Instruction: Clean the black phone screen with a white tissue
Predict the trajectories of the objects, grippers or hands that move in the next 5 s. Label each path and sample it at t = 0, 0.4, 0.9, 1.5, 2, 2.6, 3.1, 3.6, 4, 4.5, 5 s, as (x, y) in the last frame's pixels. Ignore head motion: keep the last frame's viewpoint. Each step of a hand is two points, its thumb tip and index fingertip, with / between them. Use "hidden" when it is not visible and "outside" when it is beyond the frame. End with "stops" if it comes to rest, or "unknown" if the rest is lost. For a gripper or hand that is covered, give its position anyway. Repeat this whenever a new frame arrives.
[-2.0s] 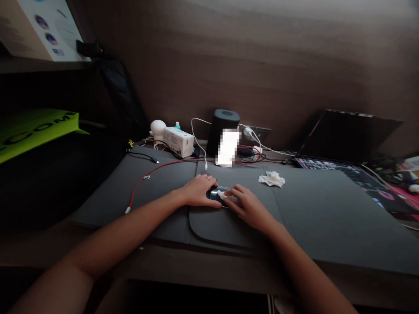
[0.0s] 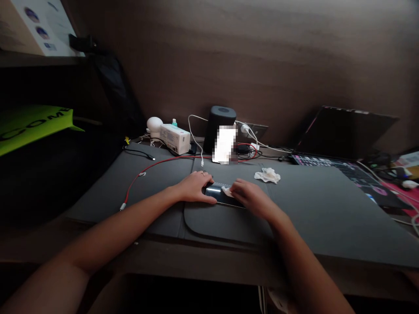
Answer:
white tissue: (227, 190) (231, 193) (232, 191) (228, 189) (220, 187) (214, 186) (226, 185) (225, 189) (219, 188) (210, 189) (216, 187)
clear glass screen protector: (221, 192) (222, 192) (222, 191) (221, 192) (216, 191) (215, 192) (222, 191) (221, 193) (216, 194) (211, 187) (212, 191)
black phone: (222, 195) (222, 196) (222, 195) (221, 195) (217, 195) (214, 194) (222, 194) (222, 196) (216, 197) (205, 189) (209, 191)
right hand: (233, 191)/(232, 197) (235, 203)/(229, 194) (239, 202)/(232, 194) (231, 192)/(228, 194) (221, 191)/(217, 191) (218, 192)/(213, 190) (231, 189)/(227, 192) (229, 191)/(224, 191) (222, 194)/(217, 193) (217, 196)/(212, 195) (219, 198)/(213, 193)

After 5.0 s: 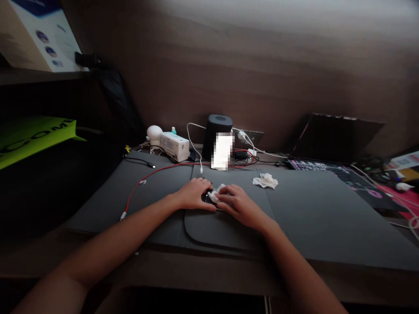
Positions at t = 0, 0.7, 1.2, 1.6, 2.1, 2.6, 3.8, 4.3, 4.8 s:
white tissue: (215, 194) (225, 195) (222, 195) (222, 201) (232, 204) (226, 200) (228, 204) (222, 201) (221, 195)
clear glass screen protector: (211, 198) (221, 199) (218, 199) (219, 198) (222, 198) (222, 200) (220, 199) stops
black phone: (208, 199) (221, 203) (219, 203) (218, 201) (222, 201) (222, 203) (219, 202) stops
right hand: (218, 205)/(212, 200) (232, 197)/(224, 199) (228, 200)/(218, 201) (224, 203)/(224, 206) (232, 202)/(237, 206) (229, 200)/(235, 204) (227, 208)/(229, 207) (224, 200)/(228, 204) (225, 196)/(226, 200)

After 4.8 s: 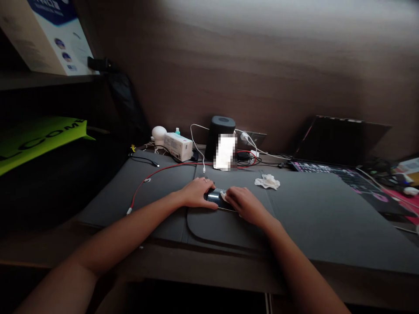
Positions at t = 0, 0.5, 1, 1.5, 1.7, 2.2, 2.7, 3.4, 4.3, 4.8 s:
white tissue: (224, 195) (229, 196) (223, 203) (232, 197) (232, 196) (233, 198) (236, 195) (238, 198) (230, 197) (236, 196)
right hand: (228, 196)/(229, 200) (230, 196)/(232, 201) (224, 207)/(219, 206) (230, 199)/(226, 202) (232, 198)/(229, 201) (232, 200)/(228, 200) (235, 199)/(234, 201) (237, 201)/(235, 204) (230, 199)/(232, 204) (231, 198)/(233, 203)

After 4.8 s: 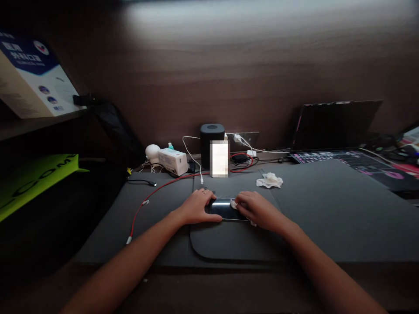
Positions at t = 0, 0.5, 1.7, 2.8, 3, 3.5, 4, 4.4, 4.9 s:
white tissue: (234, 204) (221, 211) (217, 207) (263, 197) (263, 197) (263, 197) (255, 200) (249, 203) (207, 207)
clear glass screen protector: (227, 208) (223, 205) (216, 207) (231, 208) (230, 209) (227, 192) stops
black phone: (227, 210) (218, 207) (214, 210) (230, 211) (230, 213) (232, 209) (232, 209) (232, 210) (242, 204)
left hand: (223, 221)/(216, 202) (222, 221)/(214, 203) (222, 220)/(215, 203) (222, 220)/(217, 201) (221, 218)/(218, 201) (220, 205)/(215, 181) (220, 209)/(217, 185) (223, 221)/(217, 198) (225, 225)/(219, 194)
right hand: (233, 206)/(235, 211) (226, 209)/(228, 213) (223, 212)/(223, 218) unknown

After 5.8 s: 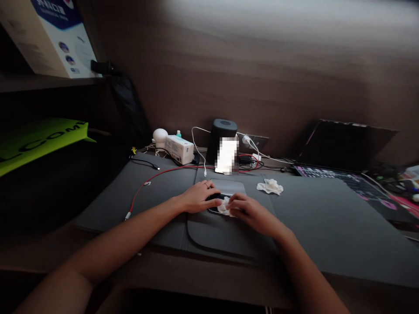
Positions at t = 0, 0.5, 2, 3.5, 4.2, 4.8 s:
white tissue: (225, 207) (228, 213) (230, 219) (233, 212) (241, 204) (234, 204)
black phone: (221, 201) (225, 200) (225, 204) (224, 205) (228, 207) (222, 205)
left hand: (222, 201)/(222, 193) (223, 211)/(222, 194) (220, 212)/(221, 194) (220, 192)/(222, 187) stops
right hand: (230, 209)/(226, 211) (232, 215)/(231, 217) (234, 219)/(237, 221) (239, 213)/(233, 215) (244, 202)/(239, 197) (238, 202)/(231, 194)

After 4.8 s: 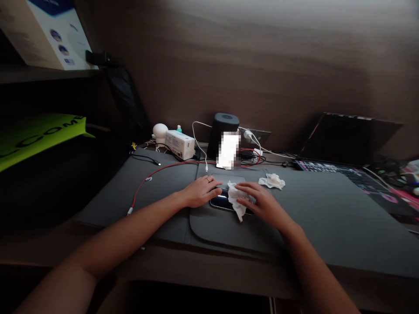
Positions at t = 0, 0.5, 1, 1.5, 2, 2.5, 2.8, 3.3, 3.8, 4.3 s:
white tissue: (237, 200) (238, 211) (242, 203) (225, 201) (243, 198) (222, 205) (245, 206) (218, 202) (242, 205) (223, 208)
black phone: (224, 201) (223, 200) (225, 199) (240, 201) (226, 200) (238, 202) (226, 200) (238, 201) (225, 200) (238, 202)
right hand: (240, 198)/(233, 189) (242, 204)/(239, 209) (244, 203)/(233, 195) (220, 226)/(217, 193) (231, 223)/(235, 191) (206, 234)/(211, 195) (232, 229)/(235, 196) (196, 227)/(204, 189) (228, 226)/(232, 194) (207, 237)/(212, 197)

